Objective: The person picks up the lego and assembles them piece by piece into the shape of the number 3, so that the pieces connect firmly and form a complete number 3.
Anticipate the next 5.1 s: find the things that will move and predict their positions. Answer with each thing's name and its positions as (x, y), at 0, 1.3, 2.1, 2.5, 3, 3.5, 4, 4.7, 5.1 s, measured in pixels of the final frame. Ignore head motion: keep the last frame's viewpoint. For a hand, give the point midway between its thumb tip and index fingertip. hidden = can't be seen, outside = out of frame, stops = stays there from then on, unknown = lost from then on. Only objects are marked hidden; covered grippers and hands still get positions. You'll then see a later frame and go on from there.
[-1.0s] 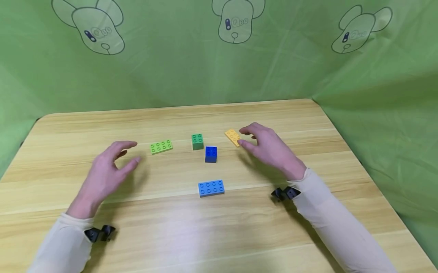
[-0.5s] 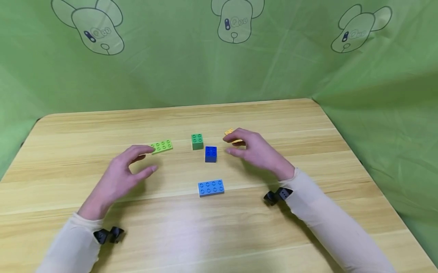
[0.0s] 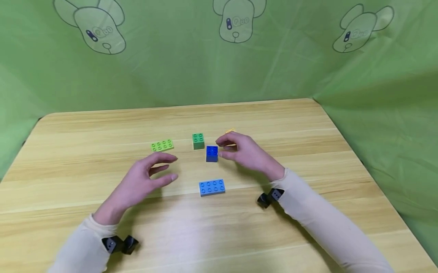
dark blue square lego brick: (212, 154) (212, 153) (212, 152) (214, 154) (216, 166) (216, 176) (216, 179) stops
left hand: (188, 167) (218, 183) (217, 186) (216, 186) stops
right hand: (229, 148) (221, 150) (222, 150) (223, 152) (226, 164) (225, 175) (225, 179) stops

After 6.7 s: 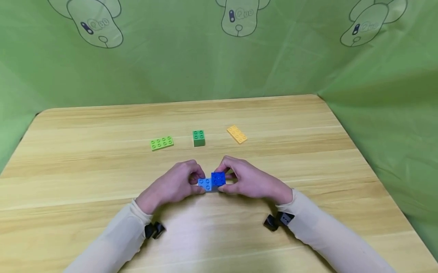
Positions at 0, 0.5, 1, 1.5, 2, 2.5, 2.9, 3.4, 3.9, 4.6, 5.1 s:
left hand: (215, 185) (206, 170) (178, 139) (170, 132) (171, 139) (171, 143) (171, 145) stops

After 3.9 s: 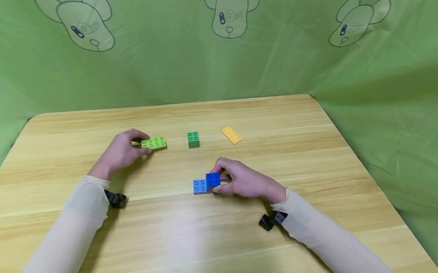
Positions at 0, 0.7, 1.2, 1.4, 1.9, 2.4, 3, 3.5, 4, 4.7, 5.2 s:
lime green flat lego plate: (154, 143) (154, 144) (154, 146) (155, 147) (158, 148) (163, 150) (169, 154) (179, 158) (187, 164) (199, 170) (203, 175)
left hand: (162, 144) (162, 146) (162, 147) (163, 148) (166, 150) (171, 153) (177, 157) (186, 162) (195, 168) (205, 174) (210, 177)

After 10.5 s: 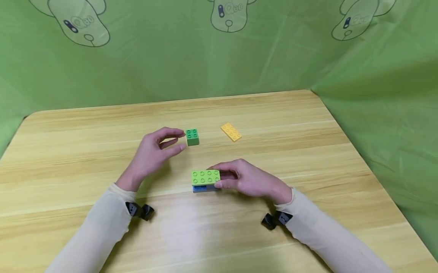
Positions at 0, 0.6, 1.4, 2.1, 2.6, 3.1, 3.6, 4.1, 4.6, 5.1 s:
green square lego brick: (192, 137) (192, 137) (192, 137) (192, 138) (192, 137) (187, 134) (186, 135) (183, 136) (185, 140) (189, 141)
left hand: (196, 140) (195, 131) (201, 132) (204, 136) (205, 135) (199, 133) (198, 135) (196, 136) (198, 141) (201, 142)

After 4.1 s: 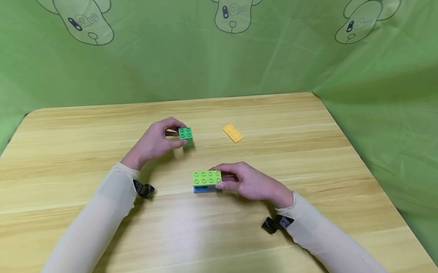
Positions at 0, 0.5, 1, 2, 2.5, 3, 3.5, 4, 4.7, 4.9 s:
green square lego brick: (185, 136) (188, 140) (191, 141) (201, 149) (207, 157) (211, 160) (216, 169) (218, 172) stops
left hand: (198, 136) (200, 141) (203, 142) (213, 151) (219, 158) (223, 162) (228, 171) (229, 174) stops

